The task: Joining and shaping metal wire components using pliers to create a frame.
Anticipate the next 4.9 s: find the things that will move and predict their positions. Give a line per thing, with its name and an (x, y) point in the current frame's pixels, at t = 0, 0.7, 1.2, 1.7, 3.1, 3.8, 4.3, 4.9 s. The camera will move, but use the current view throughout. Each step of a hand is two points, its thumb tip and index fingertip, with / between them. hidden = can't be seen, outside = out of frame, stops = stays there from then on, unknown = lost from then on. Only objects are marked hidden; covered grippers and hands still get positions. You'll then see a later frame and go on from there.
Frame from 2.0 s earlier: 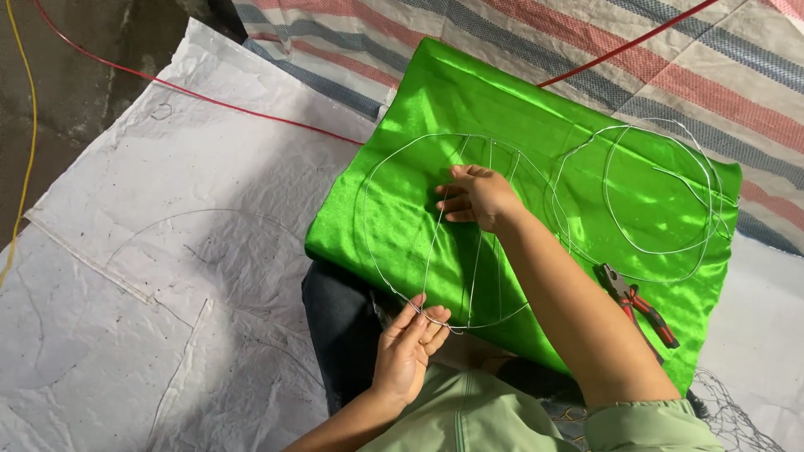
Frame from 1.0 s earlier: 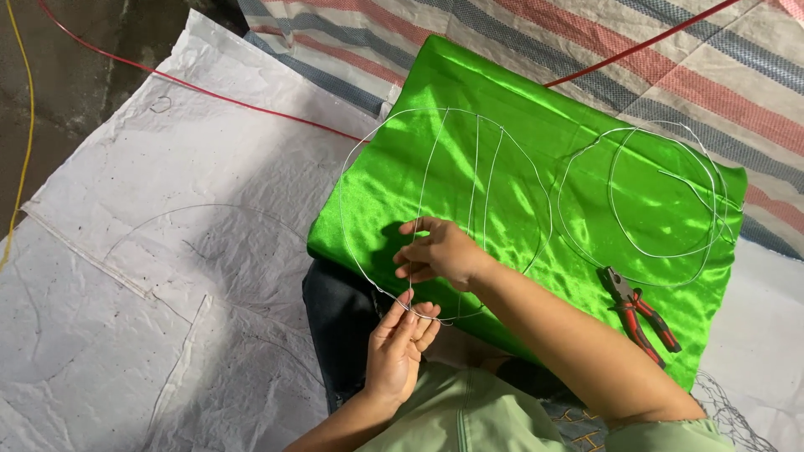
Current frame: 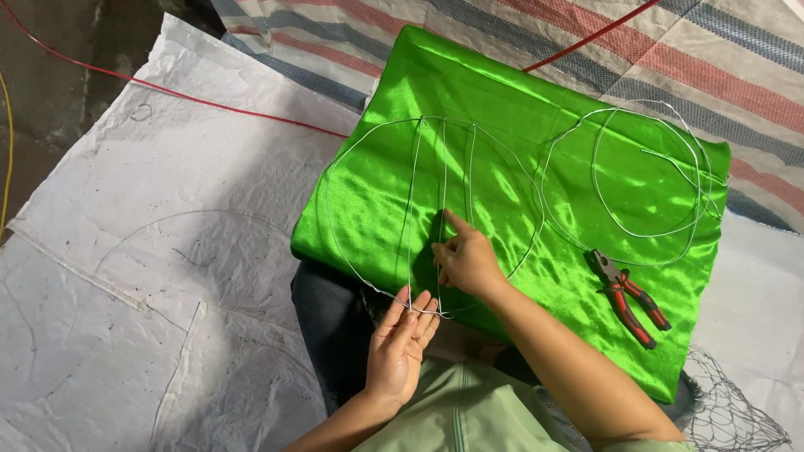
round wire frame with three crosswires: (435, 216) (434, 219) (396, 214) (409, 215) (421, 210) (446, 213) (467, 212) (504, 223)
left hand: (413, 320)/(412, 288) (435, 335)/(432, 306) (445, 344)/(440, 325) (455, 326)/(446, 313) (451, 302)/(467, 290) (466, 312)/(485, 295) (468, 313)/(494, 296) (467, 338)/(507, 324)
right hand: (438, 251)/(448, 212) (446, 303)/(446, 293) (447, 361)/(441, 358) (460, 333)/(458, 332) (462, 316)/(454, 304) (471, 299)/(468, 295) (463, 316)/(468, 313) (481, 327)/(481, 327)

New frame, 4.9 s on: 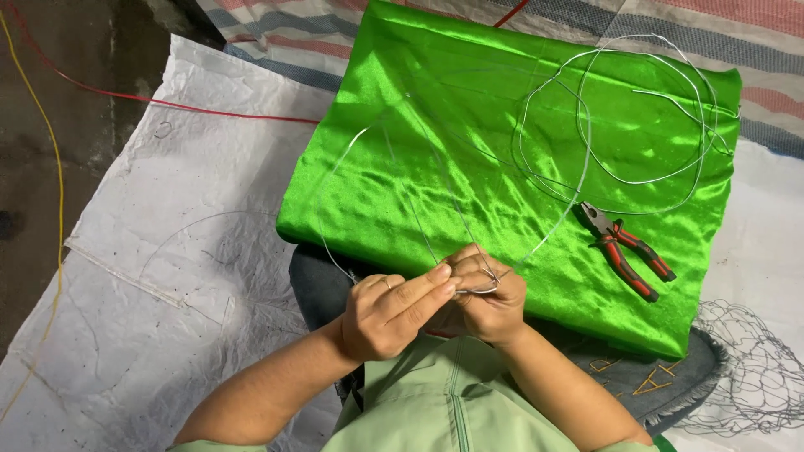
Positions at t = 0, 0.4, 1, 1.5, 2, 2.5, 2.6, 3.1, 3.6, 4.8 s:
round wire frame with three crosswires: (452, 182) (482, 193) (478, 135) (437, 185) (440, 190) (447, 193) (447, 194) (440, 204) (447, 201) (456, 196)
red and black pliers: (618, 242) (618, 242) (618, 242) (618, 242) (618, 242) (618, 242) (618, 242) (618, 242) (629, 247) (486, 324)
left hand: (416, 298)/(456, 281) (438, 317)/(469, 304) (443, 277)/(466, 282) (449, 294)/(456, 272) (434, 273)/(455, 283) (432, 281)/(441, 288) (433, 282)/(435, 293) (425, 287)/(417, 293) (421, 289)/(421, 293) (417, 312)/(415, 312)
right hand: (444, 289)/(446, 290) (470, 305)/(462, 302) (473, 264)/(475, 261) (458, 271)/(458, 257) (458, 278)/(450, 276) (466, 283)/(450, 284) (466, 287)/(448, 282) (545, 311)/(539, 279) (617, 275)/(652, 240) (505, 343)/(486, 312)

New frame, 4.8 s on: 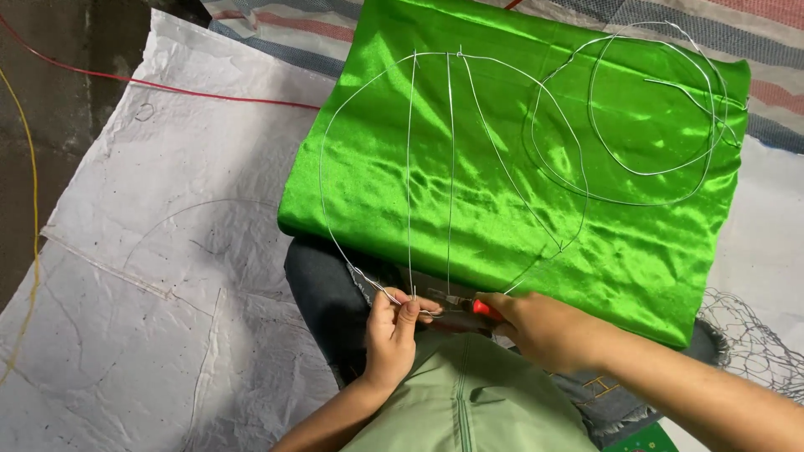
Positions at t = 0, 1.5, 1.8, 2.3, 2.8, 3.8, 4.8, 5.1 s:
round wire frame with three crosswires: (452, 183) (499, 192) (510, 190) (508, 197) (513, 194) (494, 225) (510, 229) (513, 233)
left hand: (413, 303)/(410, 303) (429, 312)/(422, 313) (430, 313)/(423, 314) (432, 311)/(424, 310) (433, 306)/(424, 309) (437, 310)/(428, 303) (433, 307)/(427, 302) (431, 304)/(431, 299)
right hand: (502, 333)/(482, 302) (503, 330)/(475, 297) (505, 331)/(481, 287) (510, 347)/(486, 302) (519, 347)/(490, 296) (503, 343)/(485, 306) (498, 335)/(483, 305) (495, 336)/(481, 301)

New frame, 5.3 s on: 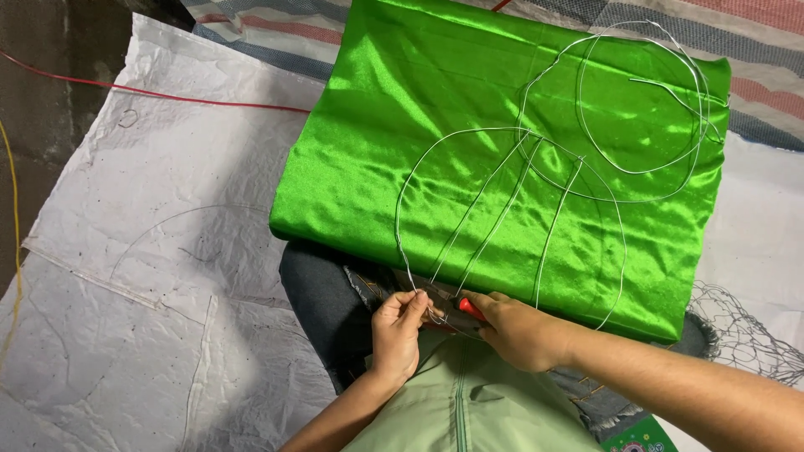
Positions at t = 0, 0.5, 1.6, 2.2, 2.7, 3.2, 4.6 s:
round wire frame with three crosswires: (510, 234) (507, 233) (505, 231) (509, 234) (511, 235) (511, 232) (362, 245)
red and black pliers: (471, 311) (468, 312) (467, 315) (469, 317) (470, 315) (469, 314) (520, 204)
left hand: (423, 300)/(424, 299) (418, 296)/(422, 299) (416, 298)/(420, 302) (421, 299)/(420, 295) (418, 295)/(413, 296) (419, 294)/(419, 290) (373, 132)/(378, 136)
right hand: (488, 334)/(470, 297) (486, 339)/(463, 292) (484, 340)/(464, 317) (491, 342)/(464, 302) (497, 345)/(463, 299) (492, 342)/(466, 307) (538, 233)/(508, 216)

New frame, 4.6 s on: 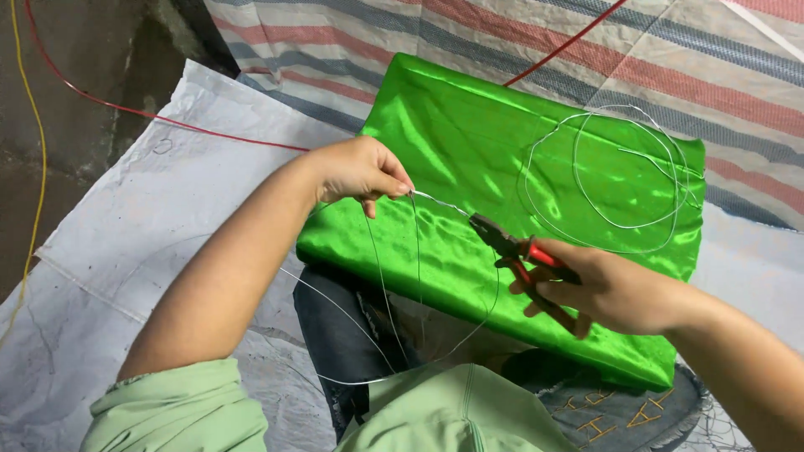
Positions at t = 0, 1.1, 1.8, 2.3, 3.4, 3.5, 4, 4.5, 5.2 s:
round wire frame with three crosswires: (383, 289) (400, 298) (404, 300) (408, 302) (404, 305) (404, 305) (404, 305) (403, 303) (399, 290)
red and black pliers: (526, 261) (496, 254) (489, 231) (484, 236) (485, 233) (485, 234) (485, 234) (484, 232) (492, 225)
left hand: (402, 193)/(406, 196) (423, 222)/(425, 223) (422, 224)/(428, 226) (433, 222)/(432, 224) (430, 226)/(431, 228) (429, 227)/(431, 228) (430, 228)/(437, 229) (429, 225)/(435, 228) (390, 230)/(392, 203)
right hand: (542, 286)/(515, 271) (526, 278)/(486, 235) (524, 257)/(481, 215) (518, 263)/(475, 221) (538, 242)/(482, 214) (535, 241)/(482, 215) (499, 241)/(488, 220) (507, 234)/(499, 222) (509, 225)/(507, 216)

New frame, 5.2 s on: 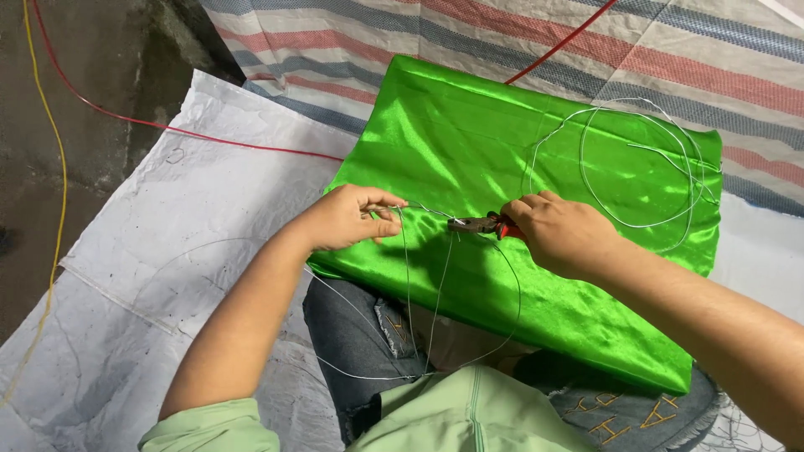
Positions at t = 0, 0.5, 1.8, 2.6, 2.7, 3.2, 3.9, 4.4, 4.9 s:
round wire frame with three crosswires: (408, 294) (410, 289) (451, 254) (453, 274) (454, 274) (436, 237) (429, 230) (429, 230) (441, 247)
red and black pliers: (502, 226) (540, 208) (547, 205) (538, 208) (536, 207) (524, 163) (636, 239) (634, 291) (580, 249)
left hand: (398, 234)/(400, 205) (401, 225)/(403, 209) (398, 336)/(397, 322) (381, 338)/(381, 320) (379, 343)/(383, 322) (358, 307)/(358, 293) (432, 229)/(427, 202) (462, 186)/(474, 166) (477, 171)/(479, 171)
right hand: (520, 227)/(519, 217) (546, 227)/(539, 194) (537, 229)/(541, 212) (533, 231)/(536, 210) (537, 226)/(534, 217) (525, 184)/(523, 174) (611, 252)/(610, 239) (604, 293)/(604, 282) (576, 259)/(573, 230)

